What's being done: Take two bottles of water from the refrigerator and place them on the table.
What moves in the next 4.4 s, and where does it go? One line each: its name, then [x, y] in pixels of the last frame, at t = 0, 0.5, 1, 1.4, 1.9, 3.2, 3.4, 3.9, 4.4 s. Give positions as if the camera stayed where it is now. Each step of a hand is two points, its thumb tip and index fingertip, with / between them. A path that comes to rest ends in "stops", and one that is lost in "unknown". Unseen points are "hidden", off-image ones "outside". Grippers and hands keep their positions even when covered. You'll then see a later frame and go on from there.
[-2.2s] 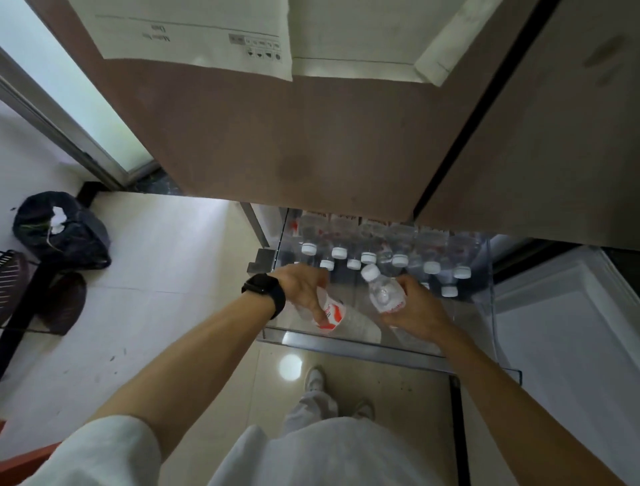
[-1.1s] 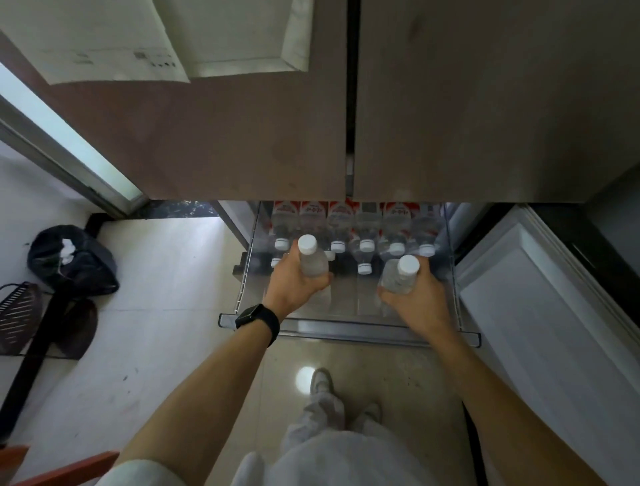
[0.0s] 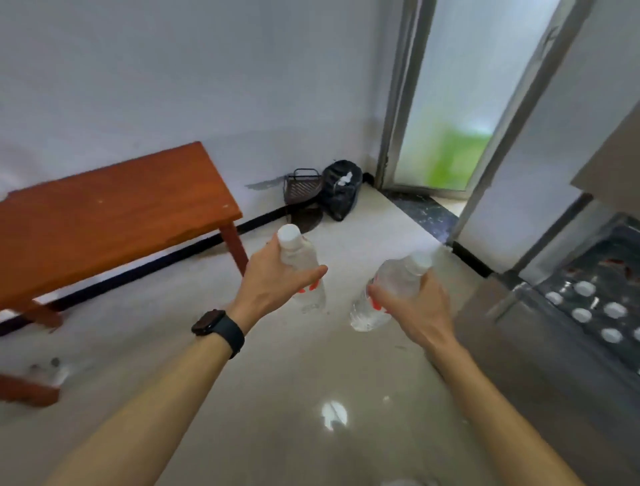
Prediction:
clear water bottle with red label: [302, 269] outside outside outside outside outside outside outside outside
clear water bottle with red label: [388, 293] [82, 334] outside outside outside outside outside outside outside
left hand: [326, 266]/[299, 241] outside outside outside outside outside outside outside outside
right hand: [371, 290]/[393, 277] [37, 350]/[77, 311] outside outside outside outside outside outside outside

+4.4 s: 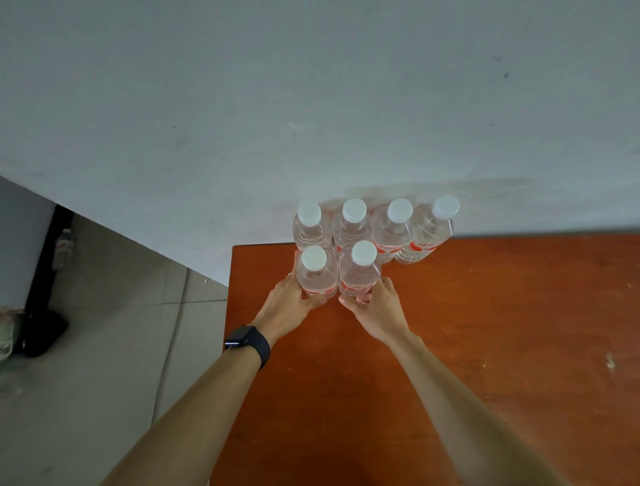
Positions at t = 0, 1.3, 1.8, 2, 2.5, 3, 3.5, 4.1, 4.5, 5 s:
clear water bottle with red label: [358, 272] [346, 256] stops
left hand: [330, 295]/[320, 265] outside unknown
right hand: [340, 296]/[361, 267] outside unknown

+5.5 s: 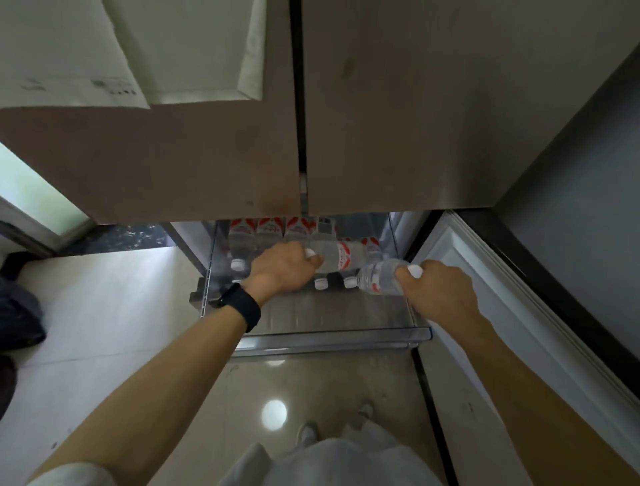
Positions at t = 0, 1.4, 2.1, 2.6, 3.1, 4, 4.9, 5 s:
clear water bottle with red label: [338, 257] [298, 286] outside hidden hidden hidden hidden hidden
clear water bottle with red label: [385, 278] [358, 293] outside hidden hidden hidden hidden hidden
left hand: [321, 253]/[302, 261] [315, 306]/[302, 269] outside unknown
right hand: [404, 264]/[418, 287] [340, 303]/[362, 280] outside unknown

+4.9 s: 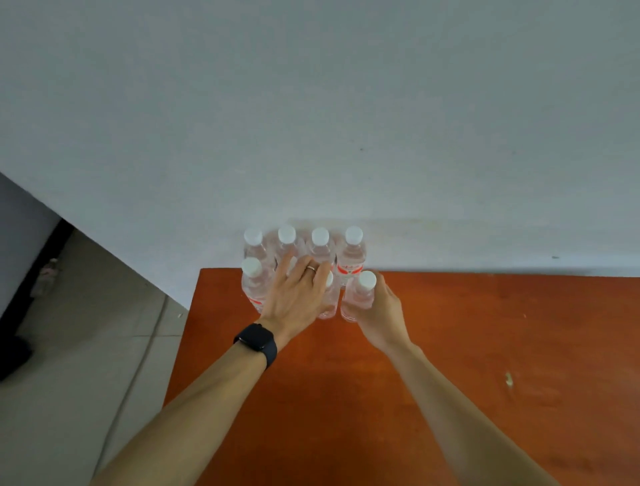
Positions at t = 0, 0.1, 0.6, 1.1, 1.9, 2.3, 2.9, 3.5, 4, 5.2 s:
clear water bottle with red label: [327, 298] [328, 293] [326, 291] [323, 289] [321, 276] stops
clear water bottle with red label: [358, 297] [356, 289] [354, 291] [351, 286] [350, 275] stops
left hand: [322, 302]/[318, 262] [324, 295]/[320, 252] [323, 294]/[318, 252] [334, 285]/[322, 251] [365, 334]/[368, 299] outside unknown
right hand: [339, 304]/[356, 275] [336, 293]/[361, 261] [335, 307]/[357, 283] [333, 301]/[352, 274] [417, 357]/[421, 332] outside unknown

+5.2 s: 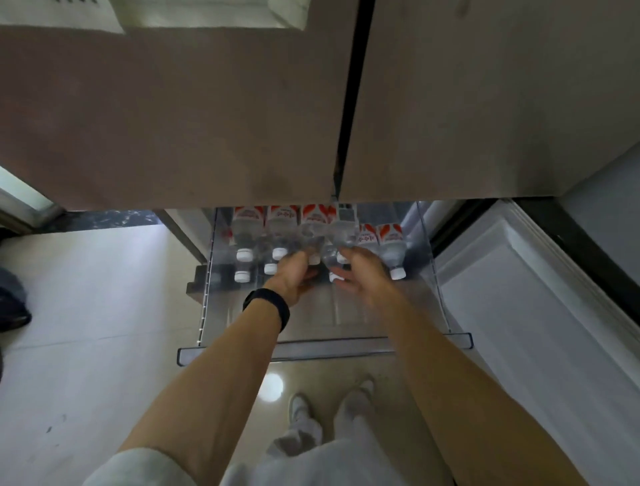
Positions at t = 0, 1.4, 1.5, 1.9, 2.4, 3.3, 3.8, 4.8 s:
clear water bottle with red label: [314, 230] [313, 300] [315, 300] [324, 292] [298, 306] hidden hidden hidden
clear water bottle with red label: [343, 230] [354, 309] [355, 305] [360, 299] [402, 331] hidden hidden hidden
left hand: [318, 246]/[321, 253] [325, 297]/[313, 278] [328, 306]/[324, 270] [337, 317]/[330, 279] [329, 327]/[304, 274] unknown
right hand: [336, 249]/[337, 252] [347, 296]/[376, 283] [344, 303]/[374, 275] [336, 322]/[359, 278] [375, 348]/[407, 284] unknown

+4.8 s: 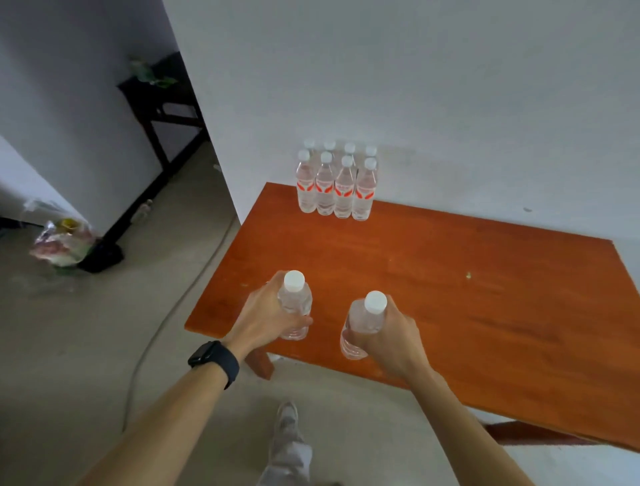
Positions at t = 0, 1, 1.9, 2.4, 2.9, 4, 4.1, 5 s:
clear water bottle with red label: [294, 305] [298, 194] [299, 195] [302, 187] [302, 186] [299, 187] [299, 187] hidden
clear water bottle with red label: [362, 325] [326, 199] [327, 207] [323, 196] [323, 194] [319, 191] [319, 191] hidden
left hand: [313, 315]/[300, 276] [309, 213]/[305, 191] [306, 214]/[300, 194] [306, 202]/[299, 191] [311, 203]/[299, 185] [350, 236]/[352, 235] [382, 250]/[386, 248] unknown
right hand: [343, 328]/[366, 307] [316, 215]/[337, 200] [315, 226]/[336, 216] [312, 212]/[331, 203] [310, 211]/[330, 201] [377, 245]/[382, 240] [407, 267]/[413, 262] unknown

